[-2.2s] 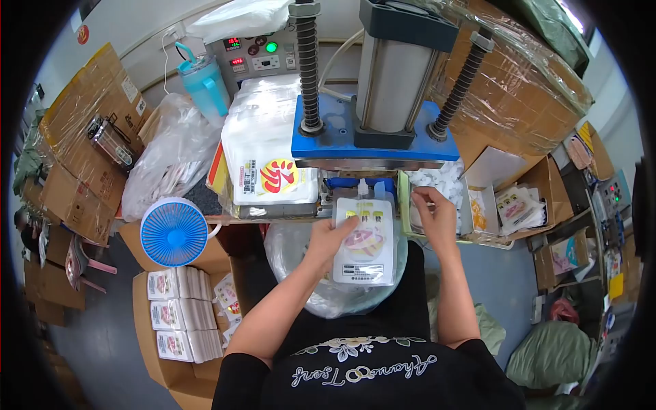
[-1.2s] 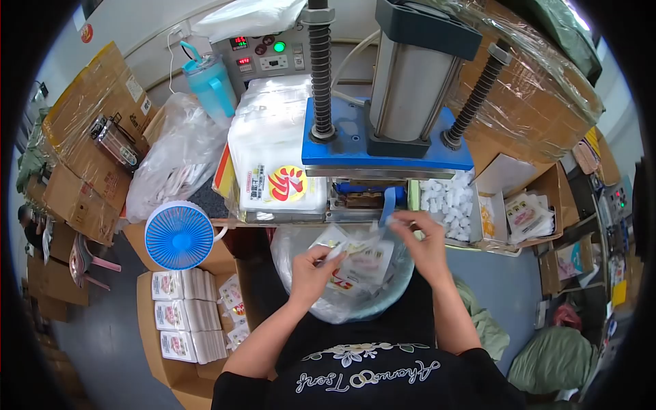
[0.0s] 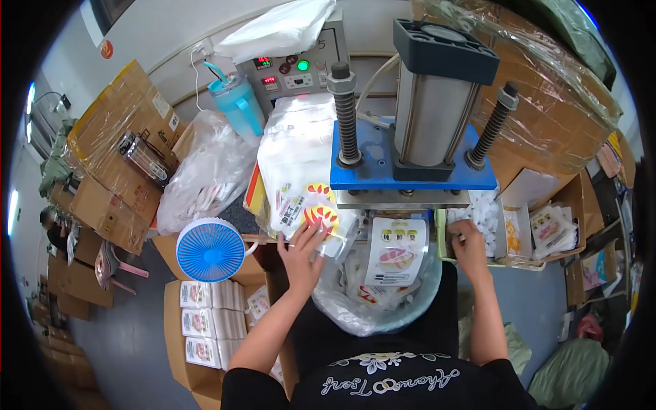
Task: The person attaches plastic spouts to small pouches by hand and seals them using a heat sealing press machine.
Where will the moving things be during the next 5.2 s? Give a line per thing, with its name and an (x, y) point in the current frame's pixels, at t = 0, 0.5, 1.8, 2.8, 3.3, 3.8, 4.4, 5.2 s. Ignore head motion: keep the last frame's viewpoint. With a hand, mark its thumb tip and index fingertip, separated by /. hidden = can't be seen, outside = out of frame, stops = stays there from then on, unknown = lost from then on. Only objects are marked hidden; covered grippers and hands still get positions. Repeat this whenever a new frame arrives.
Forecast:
printed plastic pouch: (315, 219) (372, 274) (398, 250) hidden hidden hidden hidden hidden
printed plastic pouch: hidden (314, 206) (353, 249) (392, 251) (397, 249) hidden hidden hidden
printed plastic pouch: hidden hidden (314, 203) (314, 203) (345, 246) (385, 276) (397, 247) hidden
printed plastic pouch: hidden hidden hidden hidden (314, 202) (314, 202) (314, 202) (387, 270)
white plastic spout: hidden hidden hidden hidden (433, 230) (396, 242) hidden hidden
left hand: (324, 251)/(323, 231) (369, 278)/(367, 278) (352, 263)/(348, 261) (374, 228)/(368, 226) (347, 261)/(344, 260) (378, 276)/(375, 279) (361, 224)/(345, 211) (376, 272)/(376, 274)
right hand: (458, 236)/(452, 229) (404, 260)/(400, 250) (449, 235)/(447, 225) (457, 235)/(454, 226) (440, 233)/(437, 224) (417, 253)/(415, 236) (457, 237)/(460, 225) (456, 231)/(456, 220)

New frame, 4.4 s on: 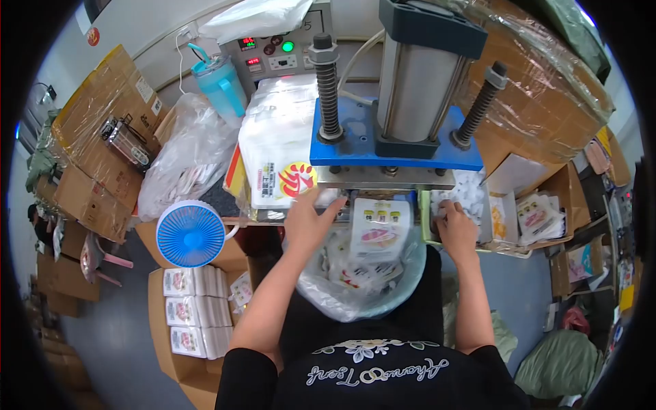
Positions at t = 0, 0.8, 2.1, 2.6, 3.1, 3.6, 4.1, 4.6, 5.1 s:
printed plastic pouch: (293, 181) (369, 252) (380, 227) (380, 227) hidden hidden hidden hidden hidden
printed plastic pouch: hidden (295, 184) (297, 194) (355, 242) (373, 269) (378, 242) (378, 233) hidden hidden
printed plastic pouch: hidden hidden hidden (295, 182) (295, 182) (295, 182) (296, 208) (364, 269) (374, 261)
white plastic spout: hidden hidden hidden hidden hidden hidden (460, 220) (379, 249) (394, 230)
left hand: (343, 204)/(326, 191) (359, 254)/(358, 256) (315, 227)/(303, 200) (342, 252)/(343, 250) (358, 265)/(356, 266) (366, 216)/(369, 220) (296, 231)/(296, 225) (350, 271)/(349, 272) (362, 258)/(360, 259)
right hand: (441, 220)/(445, 208) (441, 214)/(441, 202) (438, 224)/(438, 214) (456, 211)/(453, 202) (393, 243)/(388, 233) (445, 229)/(445, 221) (447, 216)/(450, 212) (385, 251)/(383, 243) (402, 232)/(399, 225)

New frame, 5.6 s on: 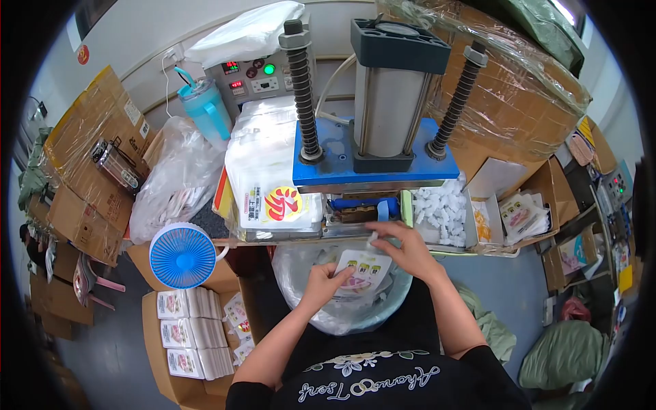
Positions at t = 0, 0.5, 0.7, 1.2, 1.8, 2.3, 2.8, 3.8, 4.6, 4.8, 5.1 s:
printed plastic pouch: (362, 272) (363, 253) (364, 243) (364, 243) hidden hidden hidden hidden hidden hidden hidden
printed plastic pouch: (282, 206) (282, 206) (280, 205) (323, 251) (364, 263) (481, 281) (481, 281) hidden hidden hidden hidden
printed plastic pouch: hidden hidden hidden (281, 200) (281, 200) (308, 215) (336, 249) (369, 252) (365, 257) hidden hidden
printed plastic pouch: hidden hidden hidden hidden hidden hidden hidden (282, 203) (328, 254) (352, 268) (358, 279)
white plastic spout: (372, 240) (369, 228) (368, 224) (366, 212) hidden hidden hidden hidden hidden hidden hidden
white plastic spout: hidden hidden (421, 222) (396, 226) (364, 211) hidden hidden hidden hidden hidden hidden
white plastic spout: hidden hidden hidden hidden hidden hidden (442, 220) hidden (369, 220) hidden hidden
white plastic spout: hidden hidden hidden hidden hidden hidden hidden hidden (406, 228) (369, 248) (371, 247)
left hand: (351, 268)/(350, 272) (355, 234)/(357, 237) (320, 235)/(307, 213) (330, 267)/(328, 265) (353, 239)/(357, 247) (316, 230)/(288, 203) (319, 257)/(320, 258) (362, 231)/(365, 235) (328, 263)/(329, 261) (345, 277)/(344, 276) (345, 277)/(344, 279)
right hand: (379, 240)/(374, 229) (422, 225)/(419, 215) (422, 227)/(419, 218) (395, 233)/(397, 222) (421, 231)/(424, 214) (427, 231)/(427, 222) (448, 225)/(447, 215) (436, 230)/(438, 219) (409, 227)/(414, 225) (372, 246)/(375, 238) (373, 256)/(375, 233)

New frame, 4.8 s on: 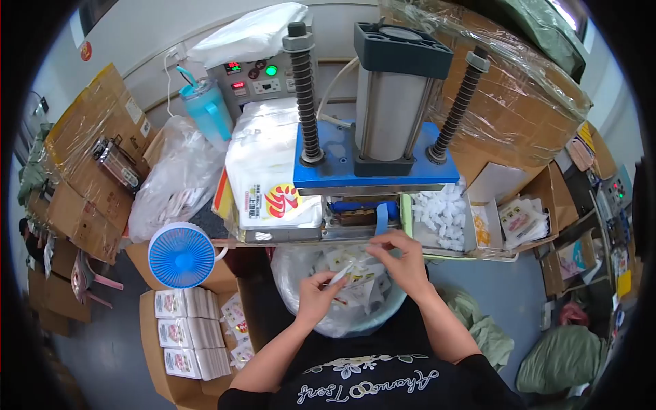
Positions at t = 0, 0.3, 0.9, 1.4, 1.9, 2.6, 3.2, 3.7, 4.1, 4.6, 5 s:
printed plastic pouch: (351, 271) (356, 282) (361, 244) (361, 244) hidden hidden hidden hidden hidden hidden hidden
printed plastic pouch: (282, 202) (282, 202) (282, 202) (300, 236) (355, 281) (360, 254) (366, 256) hidden hidden hidden hidden
printed plastic pouch: hidden hidden hidden (280, 202) (280, 202) (280, 202) (314, 254) (355, 262) (361, 255) (362, 248) hidden
printed plastic pouch: hidden hidden hidden hidden hidden hidden (279, 204) (279, 204) (279, 204) (294, 241) (353, 287)
white plastic spout: hidden hidden hidden (435, 232) (363, 264) (364, 238) (365, 214) hidden hidden hidden hidden
white plastic spout: hidden hidden hidden hidden hidden hidden (381, 230) (360, 221) hidden hidden hidden
white plastic spout: hidden hidden hidden hidden hidden hidden hidden hidden hidden (415, 223) (360, 263)
left hand: (343, 279)/(343, 278) (344, 280)/(342, 282) (331, 223)/(318, 218) (304, 256)/(304, 249) (342, 283)/(341, 283) (350, 237)/(346, 236) (329, 264)/(325, 264) (351, 254)/(351, 259) (353, 235)/(352, 237) (304, 256)/(302, 251) (343, 284)/(343, 286)
right hand: (371, 249)/(375, 241) (371, 259)/(374, 236) (428, 238)/(431, 230) (438, 234)/(436, 225) (373, 274)/(368, 262) (420, 240)/(421, 229) (382, 239)/(384, 225) (396, 238)/(402, 212) (435, 241)/(436, 231) (416, 225)/(415, 221) (362, 262)/(361, 255)

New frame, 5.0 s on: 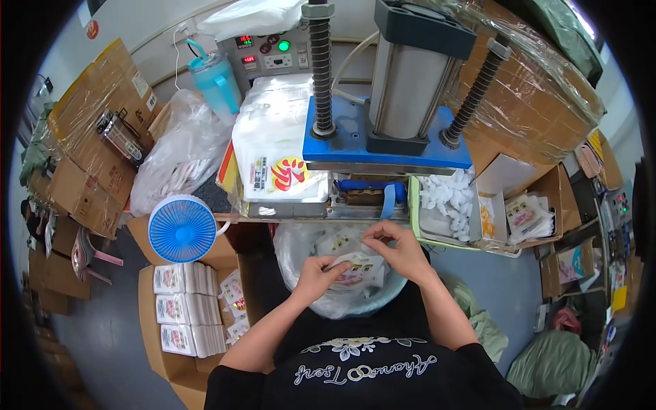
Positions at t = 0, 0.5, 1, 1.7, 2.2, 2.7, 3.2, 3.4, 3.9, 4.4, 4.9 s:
printed plastic pouch: (356, 269) (373, 238) (370, 228) hidden hidden hidden hidden hidden hidden hidden hidden
printed plastic pouch: (287, 175) (287, 175) (292, 199) (358, 248) (367, 226) (367, 226) hidden hidden hidden hidden hidden
printed plastic pouch: hidden hidden hidden (285, 177) (285, 177) (326, 225) (343, 249) (351, 249) (371, 241) (370, 226) (370, 226)
printed plastic pouch: hidden hidden hidden hidden hidden (285, 177) (285, 177) (285, 177) (285, 177) (285, 195) (340, 249)
white plastic spout: hidden hidden (445, 206) (366, 210) hidden hidden hidden hidden hidden hidden hidden
white plastic spout: hidden hidden hidden hidden hidden (407, 209) (373, 225) (366, 232) (371, 190) hidden hidden
white plastic spout: hidden hidden hidden hidden hidden hidden hidden hidden hidden (427, 207) (367, 227)
left hand: (346, 265)/(346, 266) (367, 209)/(368, 215) (284, 219)/(285, 211) (352, 240)/(350, 246) (339, 200)/(327, 190) (325, 238)/(323, 238) (339, 252)/(339, 254) (345, 259)/(342, 262) (365, 218)/(368, 221) (306, 227)/(299, 202) (339, 255)/(338, 255)
right hand: (367, 243)/(366, 236) (429, 214)/(431, 196) (443, 214)/(442, 204) (395, 217)/(395, 204) (430, 221)/(429, 208) (405, 214)/(417, 208) (373, 231)/(372, 218) (372, 236)/(369, 225) (429, 204)/(430, 189) (428, 210)/(428, 200) (373, 233)/(371, 219)

